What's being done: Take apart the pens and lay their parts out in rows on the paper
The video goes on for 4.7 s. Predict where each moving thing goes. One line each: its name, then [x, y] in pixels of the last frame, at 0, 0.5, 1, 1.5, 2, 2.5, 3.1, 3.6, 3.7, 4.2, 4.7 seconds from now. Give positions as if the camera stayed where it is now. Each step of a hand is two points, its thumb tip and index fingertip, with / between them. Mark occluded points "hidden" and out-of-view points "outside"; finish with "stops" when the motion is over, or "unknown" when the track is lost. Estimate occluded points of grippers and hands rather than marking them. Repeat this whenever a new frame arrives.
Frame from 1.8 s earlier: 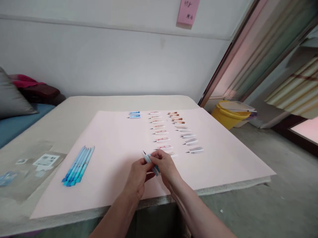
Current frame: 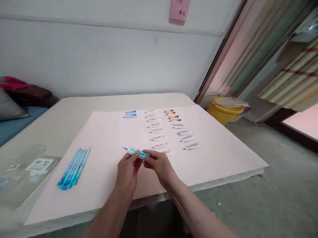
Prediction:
light blue pen: [138, 153] [138, 153] [142, 153] [142, 156] [143, 156] [144, 153] [145, 153] [144, 154] [144, 153] [143, 151] [139, 150]
right hand: [144, 157]/[142, 151] [144, 156]/[141, 151] [149, 155]/[147, 149] [149, 157]/[146, 152] [151, 156]/[146, 151] [151, 155]/[152, 150] [152, 153]/[151, 148] [151, 154]/[150, 147] [151, 154]/[150, 148] [151, 154]/[151, 146] [149, 160]/[148, 155]

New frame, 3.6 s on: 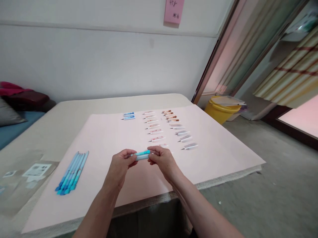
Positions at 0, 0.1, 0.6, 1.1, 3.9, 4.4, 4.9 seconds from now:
light blue pen: [142, 155] [142, 155] [141, 153] [138, 152] [133, 119] stops
left hand: [138, 155]/[137, 153] [138, 155]/[137, 154] [136, 153]/[135, 152] [133, 151]/[132, 151] [130, 121]/[131, 123] [131, 122]/[132, 122] [124, 122]/[125, 121]
right hand: [149, 156]/[148, 149] [149, 156]/[148, 149] [149, 156]/[149, 147] [147, 162]/[146, 157] unknown

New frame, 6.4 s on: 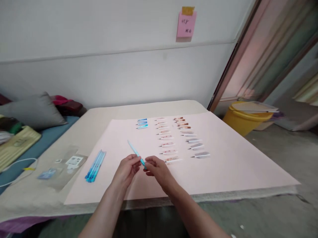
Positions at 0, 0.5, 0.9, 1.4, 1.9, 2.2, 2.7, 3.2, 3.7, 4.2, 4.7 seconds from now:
light blue pen: [138, 155] [143, 164] [149, 170] [151, 170] [147, 164] [147, 163] [149, 161] [143, 156] [148, 159] [153, 157] [153, 160]
left hand: [141, 157]/[138, 158] [133, 149]/[136, 148] [141, 153]/[143, 155] [143, 153]/[147, 153] [141, 152]/[143, 153] [142, 154]/[142, 155] [141, 154]/[140, 154] [132, 152]/[131, 152] [137, 153]/[136, 154] [145, 157]/[145, 155] [150, 160]/[150, 157]
right hand: [146, 164]/[145, 162] [146, 167]/[145, 171] [146, 165]/[146, 173] [148, 162]/[146, 171] [147, 166]/[150, 173] [148, 165]/[149, 172] [150, 166]/[151, 173] [153, 162]/[154, 168] [158, 164]/[157, 162] [162, 160]/[159, 159] [158, 164]/[158, 165]

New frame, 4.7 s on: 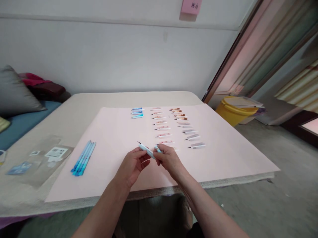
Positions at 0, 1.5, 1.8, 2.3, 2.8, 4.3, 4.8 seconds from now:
light blue pen: [151, 151] [155, 160] [155, 159] [153, 159] [145, 151] [149, 149] [149, 149]
left hand: [147, 151]/[148, 149] [157, 157]/[158, 156] [156, 157]/[156, 155] [155, 156]/[154, 152] [146, 149]/[144, 149] [144, 148]/[143, 147] [144, 147]/[143, 146]
right hand: [156, 155]/[156, 157] [154, 153]/[155, 156] [154, 154]/[153, 157] [153, 152]/[151, 155] [149, 153]/[150, 150] [157, 149]/[153, 144] [157, 148]/[156, 144]

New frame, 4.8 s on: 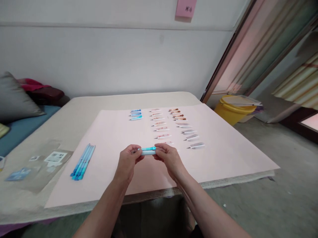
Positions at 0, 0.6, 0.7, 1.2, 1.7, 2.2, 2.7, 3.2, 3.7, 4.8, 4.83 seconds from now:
light blue pen: [148, 151] [149, 150] [149, 150] [149, 149] [149, 149] [139, 146] [137, 126] [137, 121] stops
left hand: [143, 149]/[141, 148] [144, 149]/[142, 148] [143, 149]/[142, 148] [143, 149]/[142, 149] [144, 149]/[141, 148] [135, 146]/[132, 145] [135, 125]/[133, 124] [137, 120]/[134, 120] [134, 124]/[134, 121] stops
right hand: [156, 150]/[155, 145] [156, 150]/[158, 146] [156, 149]/[158, 146] [156, 149]/[157, 147] [157, 150]/[156, 145] [148, 170]/[150, 161] [148, 178]/[149, 162] [149, 174]/[149, 162] [149, 171]/[149, 161] stops

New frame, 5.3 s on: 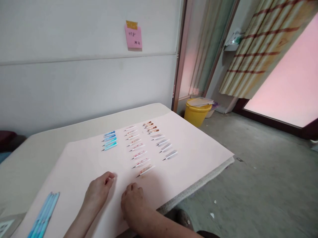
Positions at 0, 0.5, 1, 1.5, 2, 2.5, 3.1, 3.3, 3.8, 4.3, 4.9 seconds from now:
light blue pen: hidden hidden [47, 210] [94, 192] [111, 192] [113, 195] [113, 195] [114, 195] [115, 195] [115, 194] [116, 189]
left hand: [112, 178]/[114, 179] [48, 207]/[45, 212] [45, 220]/[48, 219] [95, 190]/[92, 193] [100, 183]/[103, 177] [103, 183]/[103, 184] [105, 184]/[110, 180] [106, 184]/[109, 183] [106, 184]/[110, 186] [102, 182]/[101, 187] [107, 183]/[107, 184]
right hand: [125, 215]/[127, 196] [125, 216]/[127, 196] [126, 215]/[125, 196] [117, 204]/[115, 204] [116, 194]/[113, 203] [114, 197]/[118, 206] [113, 196]/[114, 204] [113, 196]/[114, 205] [115, 196]/[118, 200] [117, 196]/[119, 203] [121, 192]/[122, 197]

